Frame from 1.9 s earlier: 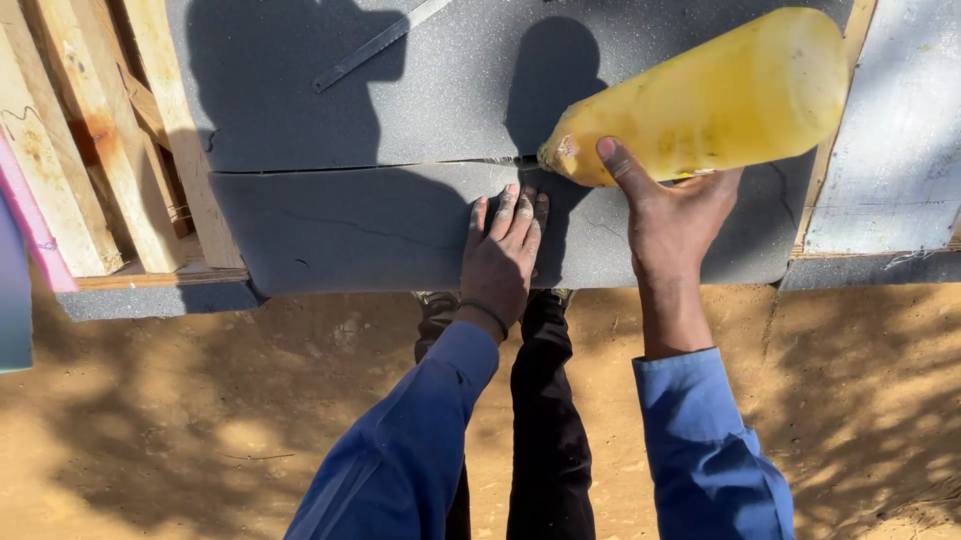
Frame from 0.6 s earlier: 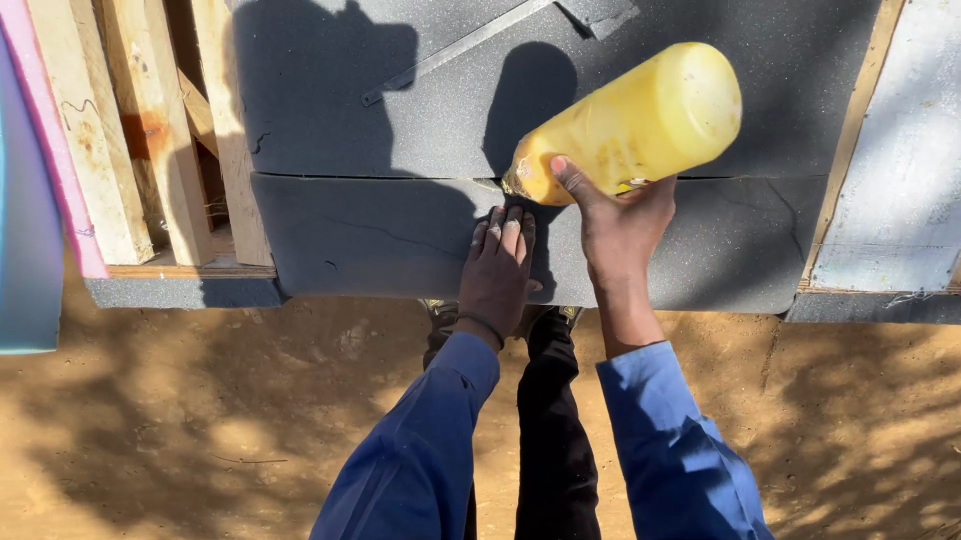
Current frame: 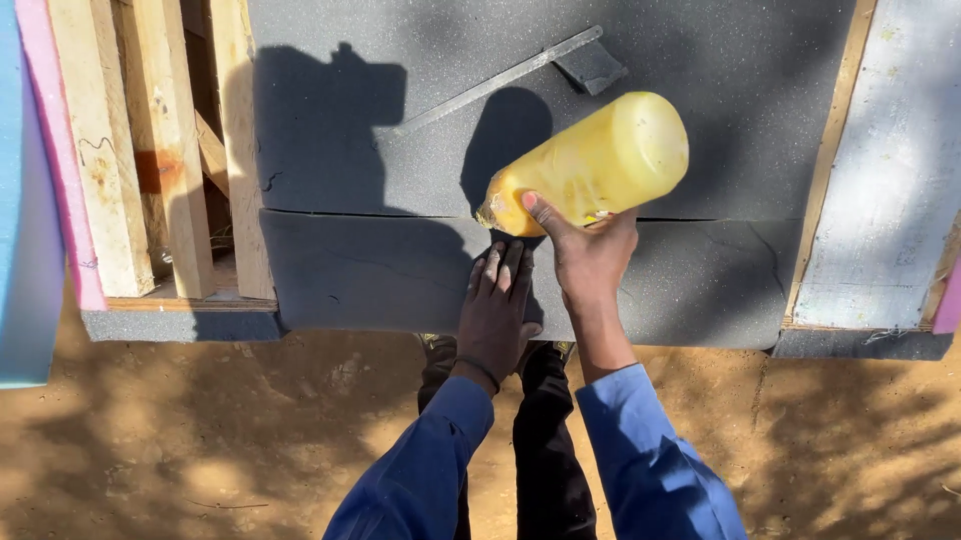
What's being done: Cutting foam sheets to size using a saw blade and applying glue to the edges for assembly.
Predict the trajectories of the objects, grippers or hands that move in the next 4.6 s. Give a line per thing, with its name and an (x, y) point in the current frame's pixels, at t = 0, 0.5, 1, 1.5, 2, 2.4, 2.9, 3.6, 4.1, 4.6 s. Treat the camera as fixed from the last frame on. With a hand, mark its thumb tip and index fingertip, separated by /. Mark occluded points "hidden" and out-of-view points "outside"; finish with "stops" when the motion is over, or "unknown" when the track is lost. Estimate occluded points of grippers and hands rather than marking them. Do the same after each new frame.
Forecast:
yellow plastic glue bottle: (589, 166) (557, 174) (575, 151) (520, 147) (494, 141) (441, 149) (426, 124) (355, 154) (298, 131) (259, 123)
left hand: (541, 328)/(531, 253) (477, 333)/(452, 257) (455, 322)/(437, 247) (455, 318)/(437, 246) (454, 313)/(439, 247) (455, 315)/(433, 246) (435, 312)/(405, 249) (415, 306)/(371, 244) (391, 305)/(331, 241) (399, 297)/(344, 236)
right hand: (520, 197)/(618, 174) (497, 206)/(569, 176) (501, 172)/(575, 138) (463, 176)/(533, 138) (427, 197)/(491, 136) (391, 192)/(444, 148) (359, 173)/(419, 116) (318, 218)/(373, 152) (252, 200)/(293, 148) (223, 195)/(266, 127)

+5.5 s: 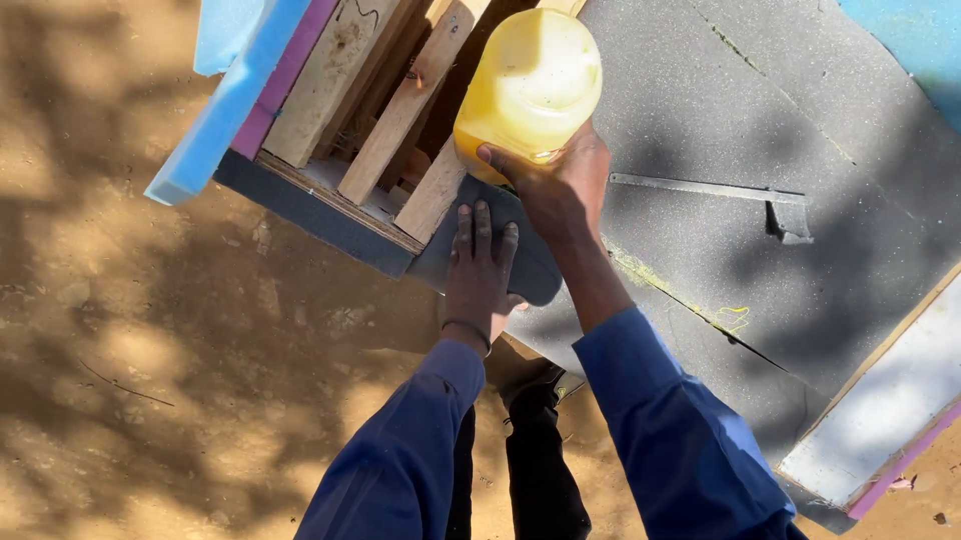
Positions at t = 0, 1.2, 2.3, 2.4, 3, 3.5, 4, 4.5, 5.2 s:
yellow plastic glue bottle: (527, 93) (881, 414) (954, 417) outside outside (931, 411) (959, 468) outside (820, 464)
left hand: (518, 304)/(513, 223) (641, 382)/(690, 367) (670, 413)/(733, 382) (673, 428)/(738, 392) (684, 413)/(737, 391) (706, 402)/(750, 390) (710, 403)/(758, 390) (742, 424)/(777, 409) (650, 455)/(690, 424)
right hand: (478, 152)/(541, 103) (843, 389)/(887, 410) (889, 394)/(946, 428) (906, 395)/outside (908, 401)/outside (888, 403)/(933, 416) (947, 452)/(945, 470) (953, 457)/outside (844, 487)/(806, 450)

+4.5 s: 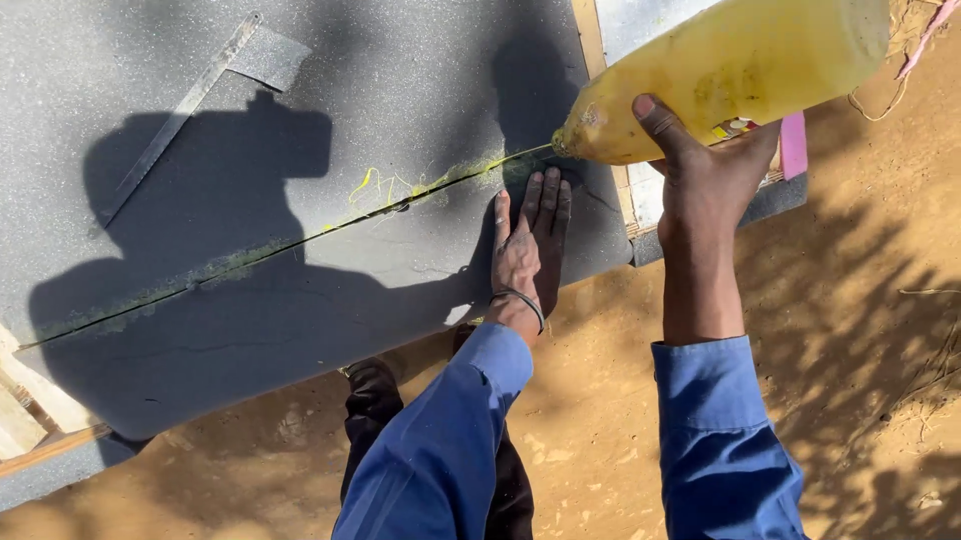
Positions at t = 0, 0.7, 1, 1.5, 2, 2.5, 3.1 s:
yellow plastic glue bottle: (728, 72) (601, 225) (677, 209) (616, 147) (531, 117) (537, 160) (568, 173)
left hand: (554, 236)/(567, 188) (465, 371)/(465, 311) (350, 391)/(314, 347) (227, 315)/(161, 280) (50, 114)/outside (33, 31)/(0, 0) outside
right hand: (642, 103)/(736, 65) (635, 229)/(587, 221) (715, 198)/(664, 193) (660, 136)/(598, 128) (553, 99)/(519, 100) (548, 125)/(510, 154) (591, 149)/(559, 155)

